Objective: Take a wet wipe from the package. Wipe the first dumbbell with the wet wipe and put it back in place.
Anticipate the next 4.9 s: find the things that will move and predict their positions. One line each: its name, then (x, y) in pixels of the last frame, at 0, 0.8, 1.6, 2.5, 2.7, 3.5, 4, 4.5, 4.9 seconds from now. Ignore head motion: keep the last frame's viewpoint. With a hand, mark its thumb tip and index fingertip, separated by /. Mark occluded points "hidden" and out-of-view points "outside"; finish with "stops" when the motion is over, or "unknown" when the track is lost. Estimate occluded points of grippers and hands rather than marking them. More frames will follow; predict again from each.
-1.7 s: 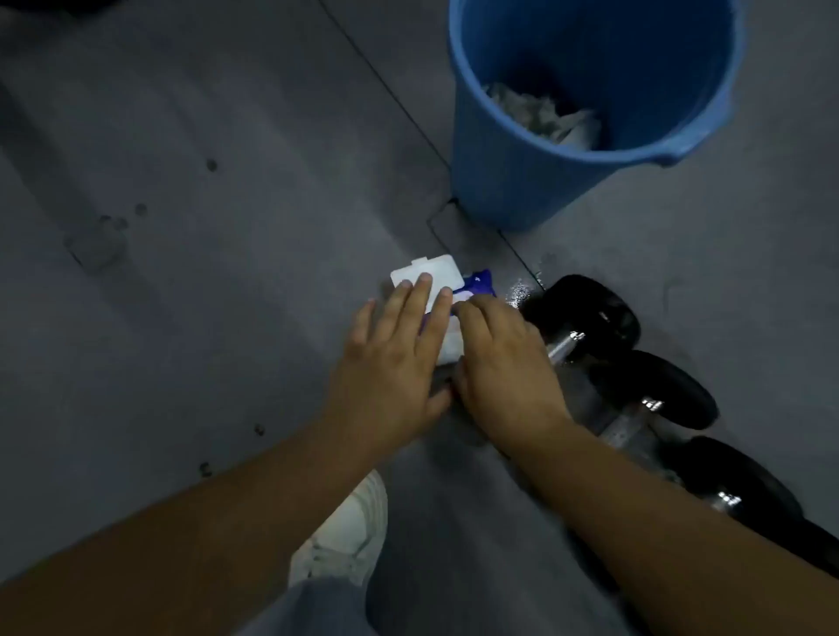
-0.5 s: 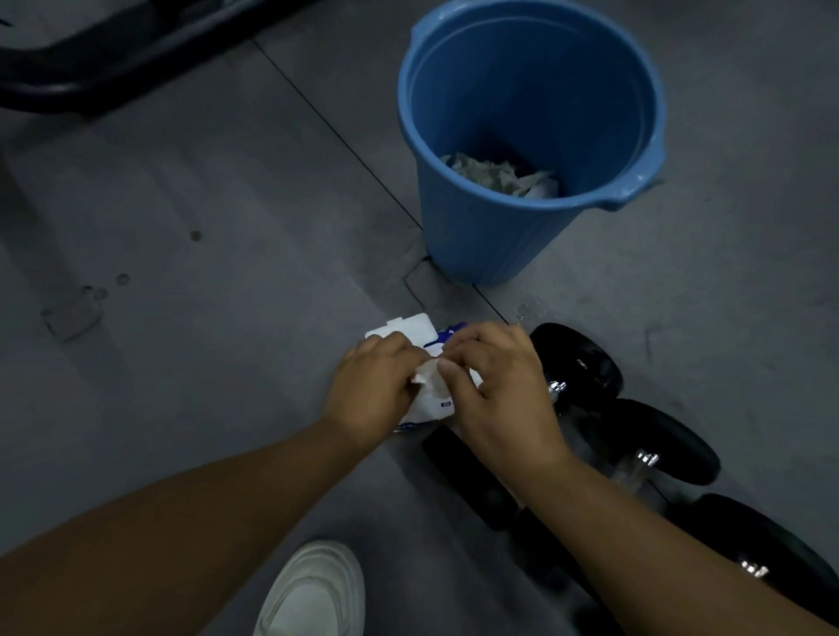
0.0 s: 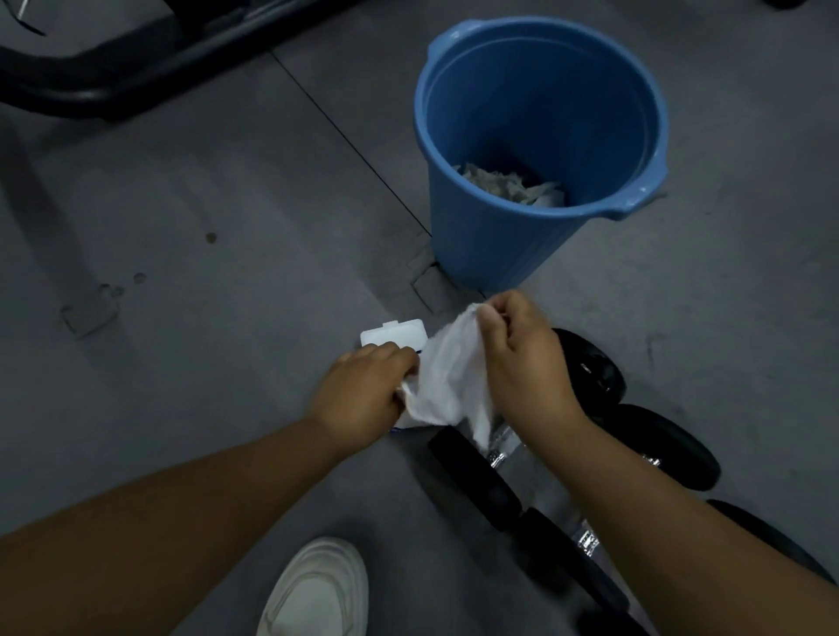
white wet wipe: (454, 371) (528, 461) outside outside outside hidden hidden outside outside
black dumbbell with chrome handle: (523, 425) (528, 419) outside outside outside outside outside outside outside
left hand: (400, 400)/(409, 378) (487, 481)/(492, 485) (513, 635)/outside outside outside outside outside outside outside
right hand: (485, 301)/(483, 315) (510, 411)/(510, 427) (659, 582)/(622, 570) outside outside outside outside outside outside

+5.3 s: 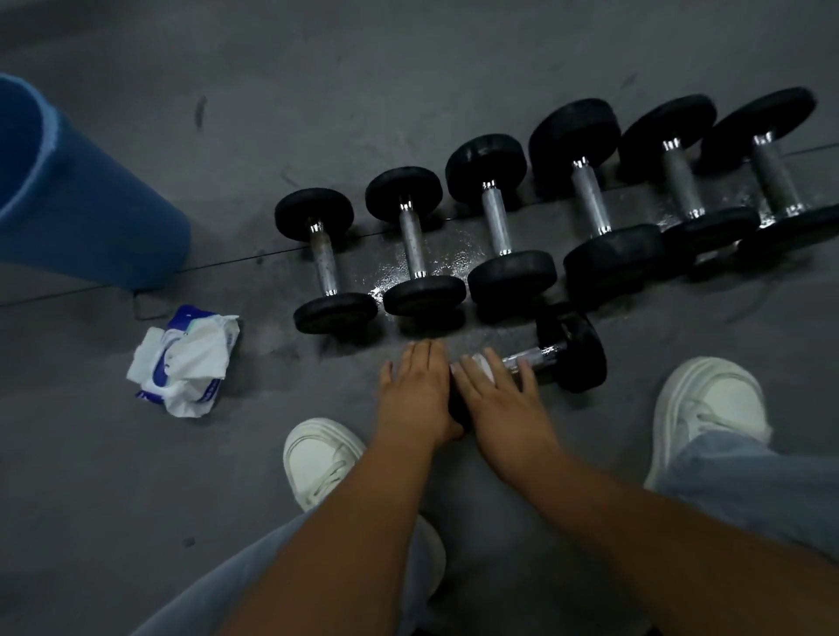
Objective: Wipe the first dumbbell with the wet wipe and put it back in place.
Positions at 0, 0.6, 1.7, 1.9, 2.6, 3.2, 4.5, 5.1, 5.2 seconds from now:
white wet wipe: (481, 368) (480, 364) (473, 401) (472, 402) (472, 395) (463, 378) (461, 376) (463, 380) (460, 371)
left hand: (457, 422)/(434, 335) (459, 419)/(435, 335) (464, 417)/(435, 335) (467, 416)/(436, 337) (466, 415)/(435, 335) (469, 416)/(437, 336) (470, 411)/(437, 339) stops
right hand: (479, 427)/(470, 385) (470, 400)/(455, 371) (468, 405)/(450, 398) (468, 405)/(468, 399) (465, 398)/(459, 396) (446, 362)/(461, 390) (451, 374)/(459, 386) (459, 376)/(455, 393) (458, 370)/(459, 389)

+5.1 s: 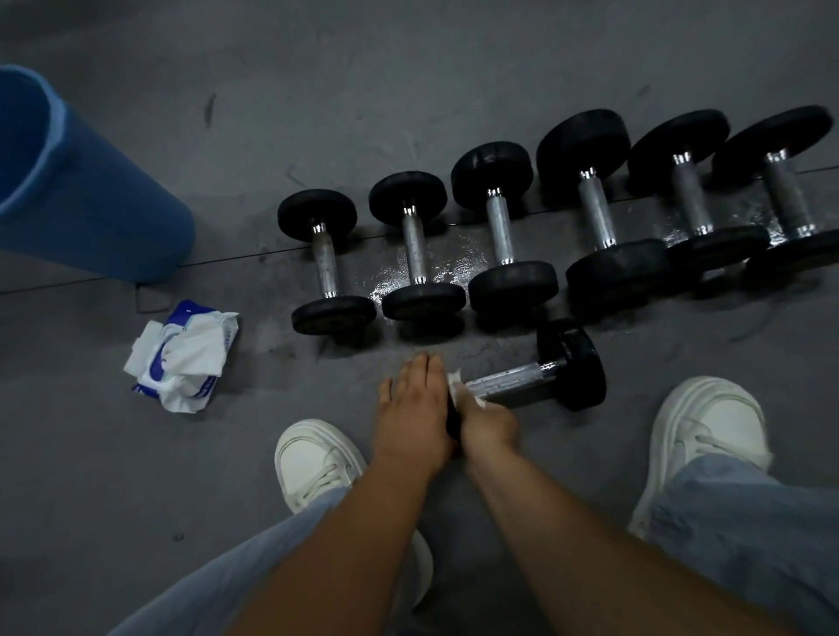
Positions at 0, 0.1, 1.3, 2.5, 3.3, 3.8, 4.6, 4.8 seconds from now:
white wet wipe: (459, 388) (456, 380) (460, 381) hidden (458, 402) (464, 379) (468, 425) (469, 394)
right hand: (454, 384)/(450, 401) (454, 378)/(454, 398) (442, 379)/(440, 381) (448, 384)/(454, 403) (452, 392)/(455, 401) (448, 378)/(447, 390) (461, 416)/(462, 425) (469, 421)/(466, 413)

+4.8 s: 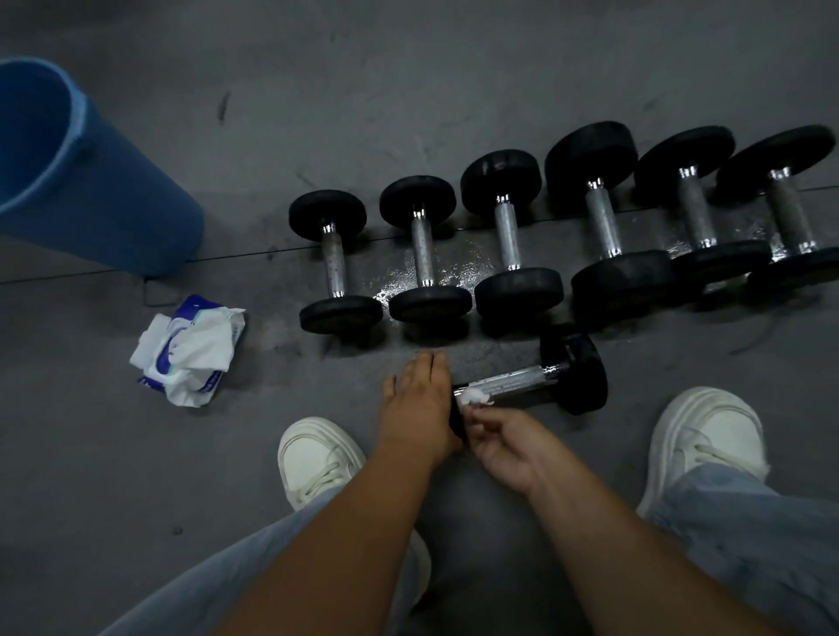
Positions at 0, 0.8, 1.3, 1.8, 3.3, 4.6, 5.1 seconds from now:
white wet wipe: (473, 397) (470, 395) (466, 397) (461, 399) (478, 406) (470, 396) (458, 384)
right hand: (472, 423)/(469, 415) (453, 390)/(450, 404) (468, 413)/(467, 410) (450, 367)/(453, 396) (458, 409)/(440, 413) (463, 409)/(465, 409) (452, 372)/(450, 390)

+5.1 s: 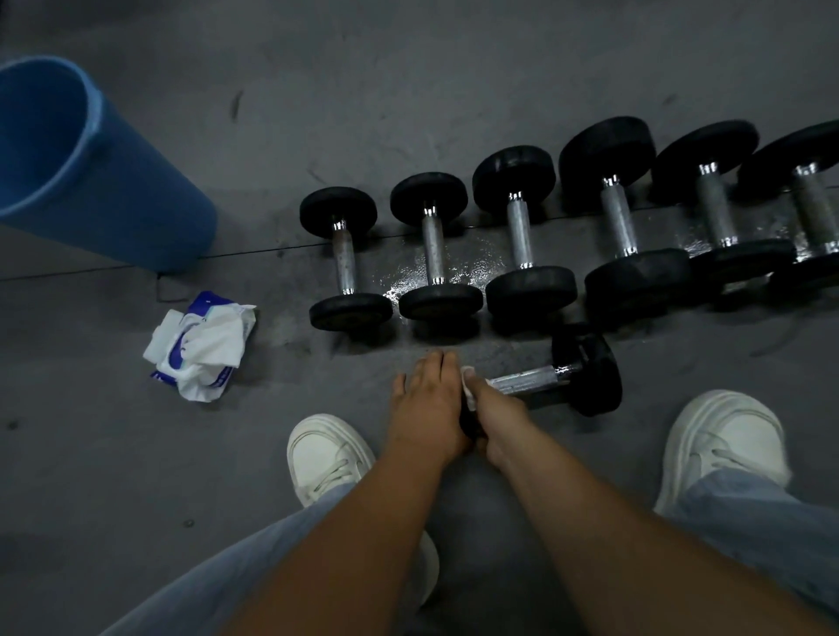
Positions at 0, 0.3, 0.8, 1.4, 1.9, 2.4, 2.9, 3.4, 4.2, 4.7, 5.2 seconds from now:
white wet wipe: (468, 383) (471, 393) (476, 411) (476, 410) (469, 379) (470, 388) (485, 405) (473, 401) (480, 409) (559, 396) (564, 383)
left hand: (476, 426)/(451, 343) (475, 421)/(450, 343) (478, 421)/(450, 342) (473, 426)/(449, 342) (471, 419)/(450, 344) (475, 422)/(450, 343) (473, 429)/(448, 340) (475, 418)/(448, 342) (471, 432)/(449, 343) (471, 445)/(450, 350) (470, 445)/(449, 349)
right hand: (462, 372)/(460, 389) (464, 377)/(462, 400) (466, 402)/(457, 411) (481, 405)/(474, 415) (475, 439)/(462, 383) (473, 399)/(462, 365) (474, 429)/(472, 408) (467, 385)/(470, 400) (476, 407)/(488, 410) (546, 383)/(545, 387) (557, 382)/(565, 385)

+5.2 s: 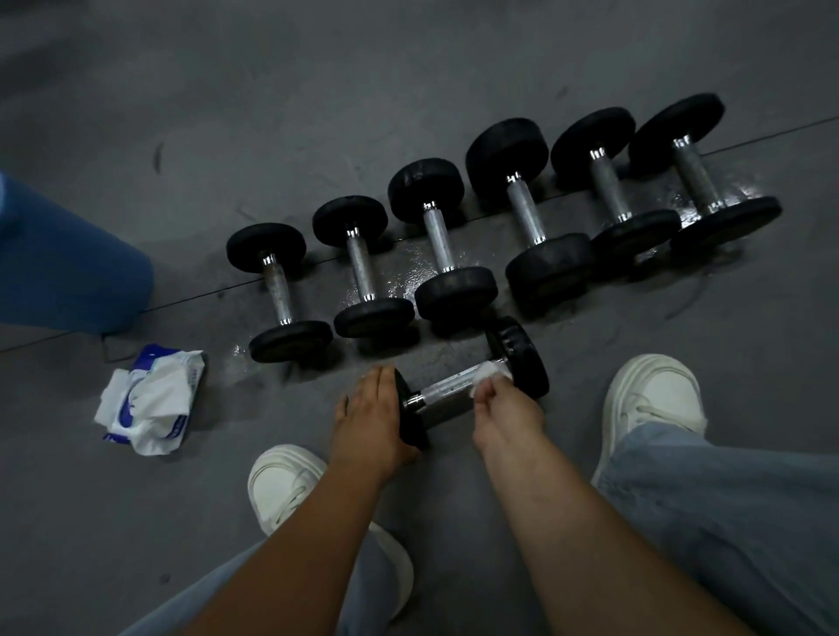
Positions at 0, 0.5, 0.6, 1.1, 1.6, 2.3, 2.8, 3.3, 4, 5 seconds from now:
white wet wipe: (490, 375) (476, 366) (473, 364) (471, 371) (496, 411) (492, 372) (479, 373) (504, 380) (497, 378) (496, 373)
right hand: (486, 375)/(490, 376) (487, 357)/(485, 362) (489, 351)/(485, 358) (485, 370)/(478, 365) (500, 416)/(499, 415) (481, 375)/(476, 374) (488, 346)/(474, 360) (486, 358)/(477, 375) (488, 368)/(477, 373) (481, 370)/(467, 374)

